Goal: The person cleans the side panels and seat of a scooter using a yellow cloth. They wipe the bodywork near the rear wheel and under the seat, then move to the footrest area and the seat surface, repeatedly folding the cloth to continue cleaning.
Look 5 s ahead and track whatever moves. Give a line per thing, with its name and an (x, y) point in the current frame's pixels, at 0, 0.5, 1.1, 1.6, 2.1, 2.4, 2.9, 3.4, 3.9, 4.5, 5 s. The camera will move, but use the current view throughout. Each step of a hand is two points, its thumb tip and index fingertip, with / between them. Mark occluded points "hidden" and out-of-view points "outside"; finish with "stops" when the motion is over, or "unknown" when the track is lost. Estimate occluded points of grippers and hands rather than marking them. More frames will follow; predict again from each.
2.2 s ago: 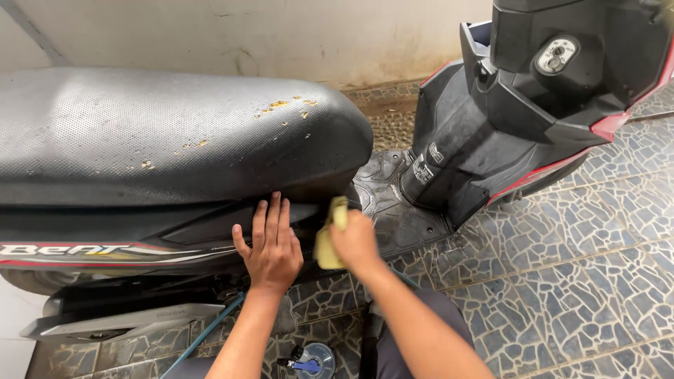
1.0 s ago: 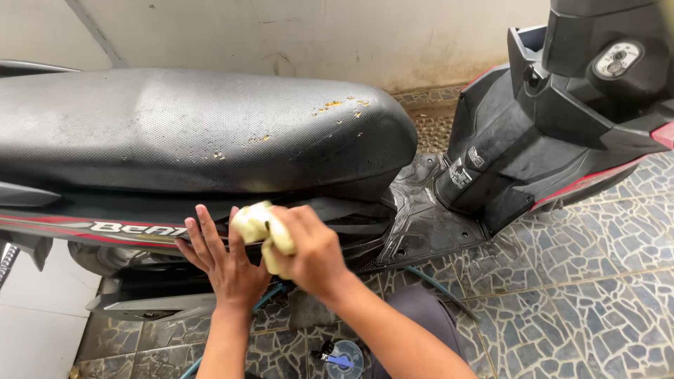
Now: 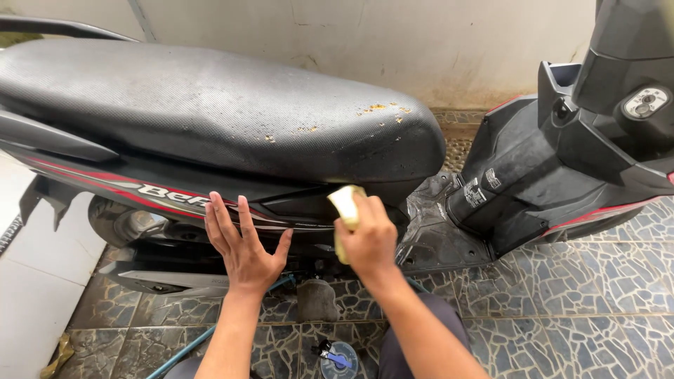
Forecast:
yellow cloth: (344, 214) (279, 212) (348, 207) (393, 219) (354, 205) (395, 215) (303, 224) (279, 235) (323, 238) (377, 231) (348, 240)
left hand: (295, 226)/(243, 196) (283, 221)/(239, 196) (290, 228)/(239, 200) (285, 233)/(243, 201) (282, 232)/(241, 204) (283, 233)/(242, 204) (283, 229)/(241, 205) (272, 226)/(239, 204) (286, 227)/(238, 203) (286, 227)/(239, 203) (303, 233)/(273, 205)
right hand: (340, 218)/(353, 194) (272, 221)/(278, 194) (352, 212)/(356, 190) (397, 219)/(389, 203) (363, 203)/(357, 190) (409, 219)/(399, 207) (312, 228)/(299, 212) (276, 229)/(262, 215) (314, 233)/(309, 218) (372, 231)/(370, 214) (345, 235)/(341, 219)

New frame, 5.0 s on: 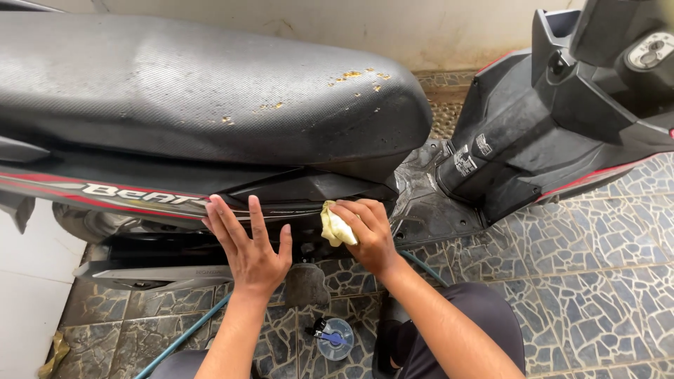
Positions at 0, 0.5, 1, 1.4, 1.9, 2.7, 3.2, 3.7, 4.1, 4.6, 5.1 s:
yellow cloth: (337, 226) (338, 232) (332, 222) (363, 214) (355, 218) (377, 229) (384, 236) (383, 221) (375, 229) (344, 262) (286, 274)
left hand: (289, 222)/(253, 195) (299, 217)/(261, 190) (302, 215)/(263, 189) (302, 214)/(265, 190) (308, 216)/(290, 189) (319, 219)/(300, 188) (313, 220)/(300, 191) (314, 219)/(300, 191) (310, 222)/(301, 192) (305, 266)/(311, 239) (262, 259)/(269, 261)
right hand: (333, 221)/(328, 205) (332, 231)/(332, 214) (322, 216)/(324, 204) (362, 217)/(363, 201) (358, 223)/(361, 206) (376, 222)/(380, 208) (389, 235)/(399, 218) (384, 209)/(387, 206) (380, 231)/(385, 220) (353, 252)/(342, 234) (323, 235)/(294, 229)

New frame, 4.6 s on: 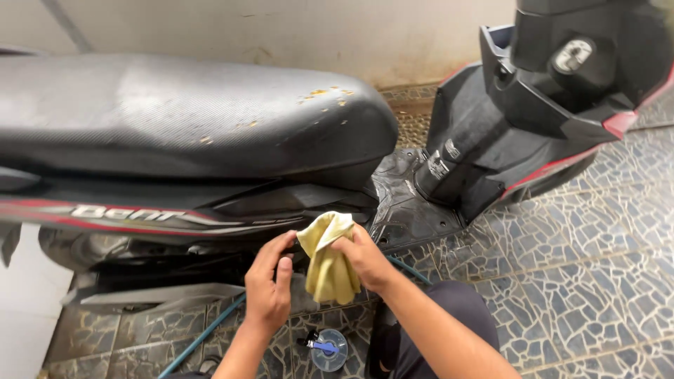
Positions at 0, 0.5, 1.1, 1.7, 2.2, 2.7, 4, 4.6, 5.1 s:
yellow cloth: (329, 256) (274, 270) (279, 266) (299, 259) (303, 272) (304, 272) (302, 264) (312, 266) (314, 310)
left hand: (289, 258)/(294, 234) (250, 257)/(257, 259) (245, 245)/(261, 248) (291, 269)/(290, 255) (282, 273)/(282, 225) (291, 284)/(288, 256) (253, 243)/(265, 242) (267, 260)/(268, 242) (282, 251)/(289, 243)
right hand: (336, 245)/(325, 230) (306, 231)/(279, 229) (286, 262)/(285, 251) (317, 252)/(324, 246) (321, 265)/(321, 253) (326, 254)/(322, 250) (361, 217)/(351, 230) (340, 269)/(328, 235) (328, 296)/(309, 271)

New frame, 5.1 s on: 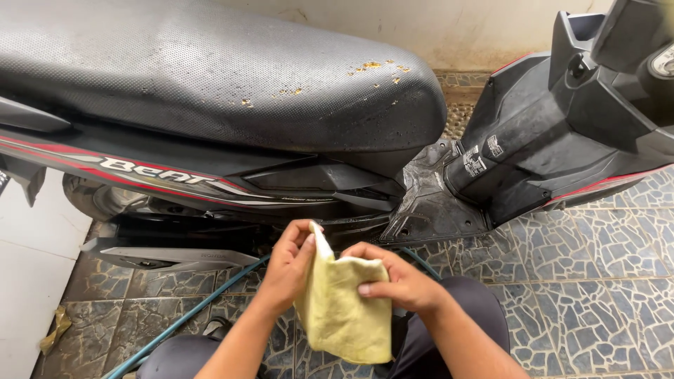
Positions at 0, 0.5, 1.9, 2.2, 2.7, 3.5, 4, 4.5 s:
yellow cloth: (345, 305) (336, 296) (338, 243) (340, 246) (341, 259) (344, 266) (368, 222) (282, 220)
left hand: (316, 239)/(323, 232) (341, 256)/(346, 245) (323, 247)/(325, 230) (326, 254)/(325, 223) (325, 282)/(325, 238) (331, 267)/(330, 263) (320, 242)/(318, 235) (234, 210)/(212, 171)
right hand: (363, 293)/(344, 265) (341, 284)/(349, 269) (357, 255)/(374, 197) (352, 276)/(348, 229) (351, 282)/(350, 240) (364, 257)/(357, 245) (363, 222)/(377, 220) (270, 217)/(289, 210)

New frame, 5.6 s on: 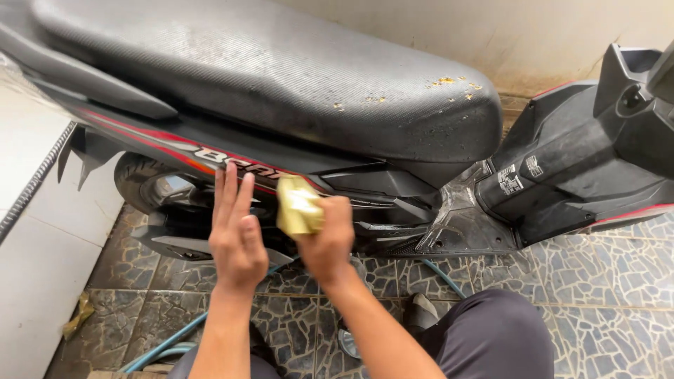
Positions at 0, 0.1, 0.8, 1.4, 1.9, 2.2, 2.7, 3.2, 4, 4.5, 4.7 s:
yellow cloth: (298, 205) (348, 214) (314, 207) (382, 234) (235, 214) (338, 246) (262, 231) (291, 234) (342, 239) (320, 241) (352, 241)
left hand: (251, 218)/(251, 173) (269, 213)/(268, 173) (279, 215)/(274, 174) (266, 225)/(267, 180) (197, 239)/(206, 185) (192, 239)/(203, 186) (229, 223)/(230, 207) (233, 219)/(273, 207) (242, 215)/(279, 211) (224, 209)/(277, 210) (223, 207)/(277, 208)
right hand: (286, 211)/(309, 201) (338, 208)/(364, 208) (332, 216)/(317, 181) (384, 236)/(385, 214) (241, 216)/(236, 203) (350, 240)/(340, 236) (265, 230)/(261, 227) (299, 227)/(290, 222) (349, 236)/(339, 232) (325, 239)/(322, 238) (356, 238)/(353, 225)

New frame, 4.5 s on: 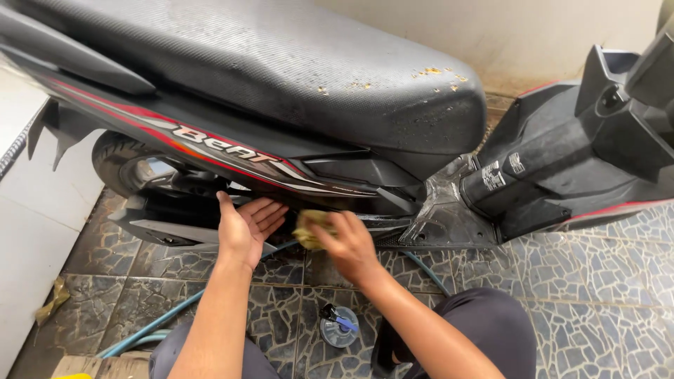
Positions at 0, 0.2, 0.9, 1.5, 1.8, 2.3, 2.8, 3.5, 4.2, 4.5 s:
yellow cloth: (312, 228) (344, 230) (235, 222) (304, 223) (372, 230) (349, 227) (373, 231) (400, 230) (412, 231) (368, 243)
left hand: (215, 192)/(270, 197) (214, 189)/(269, 194) (187, 194)/(242, 193) (224, 192)/(269, 200) (303, 227)/(315, 224) (333, 234)/(333, 227) (332, 245)/(340, 227) (366, 238)/(371, 232) (381, 229)/(388, 216) (360, 221)/(380, 201)
right hand: (317, 227)/(313, 226) (348, 227)/(345, 214) (233, 233)/(227, 222) (313, 220)/(311, 210) (381, 225)/(377, 222) (353, 225)/(350, 218) (384, 226)/(378, 222) (406, 225)/(402, 223) (417, 228)/(415, 223) (375, 231)/(367, 228)

